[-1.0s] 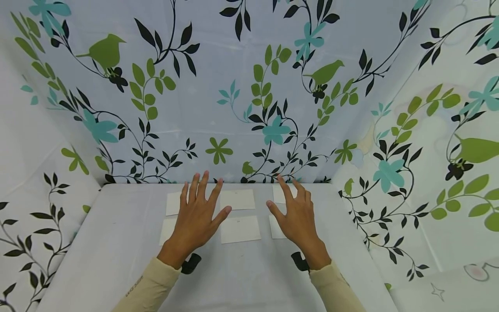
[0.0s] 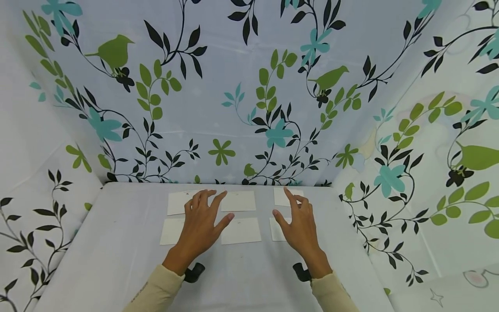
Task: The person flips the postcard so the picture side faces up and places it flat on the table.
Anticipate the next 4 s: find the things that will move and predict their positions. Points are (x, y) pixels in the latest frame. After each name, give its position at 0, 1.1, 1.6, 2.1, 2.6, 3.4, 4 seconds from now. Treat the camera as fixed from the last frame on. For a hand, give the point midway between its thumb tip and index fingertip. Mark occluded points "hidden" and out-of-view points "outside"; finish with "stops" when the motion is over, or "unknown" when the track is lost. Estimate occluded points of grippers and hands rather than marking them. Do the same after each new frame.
left hand: (226, 203) (243, 217) (250, 221) (255, 223) (260, 226) (265, 227) (269, 229)
right hand: (276, 199) (292, 212) (295, 217) (295, 220) (296, 223) (296, 225) (296, 227)

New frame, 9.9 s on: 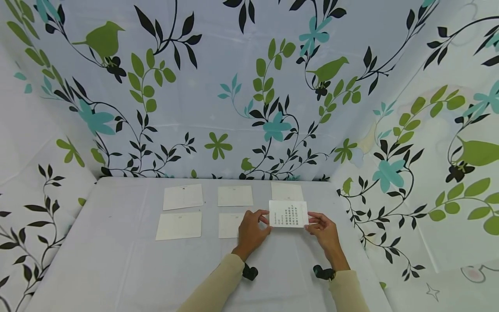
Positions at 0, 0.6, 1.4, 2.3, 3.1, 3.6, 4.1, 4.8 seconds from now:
white postcard with small printed text: (288, 214) (289, 216) (286, 220) stops
left hand: (266, 219) (266, 222) (264, 226) (263, 227) (260, 226) (256, 227) (248, 229) (234, 226)
right hand: (302, 219) (302, 223) (300, 227) (298, 229) (289, 225) (280, 224) (271, 224) (259, 224)

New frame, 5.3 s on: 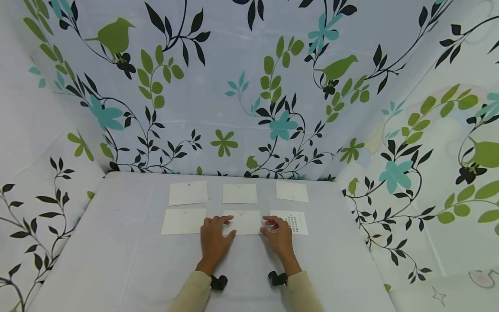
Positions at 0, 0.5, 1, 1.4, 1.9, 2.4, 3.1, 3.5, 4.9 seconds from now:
white postcard with large Chinese characters: (242, 223) (242, 223) (242, 223) (242, 223) (245, 219) (242, 216) (238, 214) (236, 212) (237, 210)
left hand: (231, 223) (225, 222) (223, 223) (223, 224) (224, 224) (222, 224) (217, 217) stops

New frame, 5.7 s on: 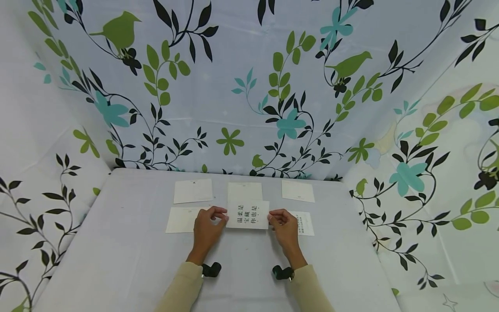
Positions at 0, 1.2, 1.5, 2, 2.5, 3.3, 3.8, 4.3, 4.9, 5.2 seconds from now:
left hand: (223, 214) (223, 219) (222, 221) (223, 224) (223, 224) (219, 223) (209, 222) (201, 221) (193, 220) (190, 218)
right hand: (265, 214) (261, 218) (260, 220) (260, 223) (260, 225) (255, 223) (246, 221) (238, 222) (231, 221) (227, 221)

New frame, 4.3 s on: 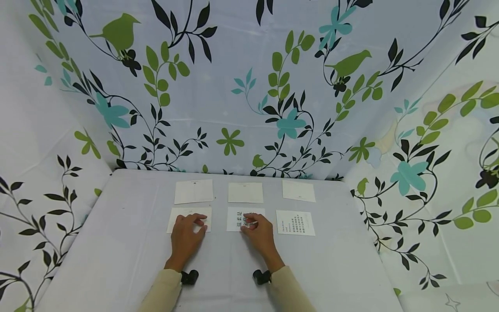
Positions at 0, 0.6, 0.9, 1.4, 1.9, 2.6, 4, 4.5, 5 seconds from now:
left hand: (202, 222) (194, 220) (190, 219) (184, 219) (177, 219) (172, 218) stops
right hand: (239, 222) (231, 221) (227, 221) (223, 221) (217, 222) (211, 223) (207, 222) stops

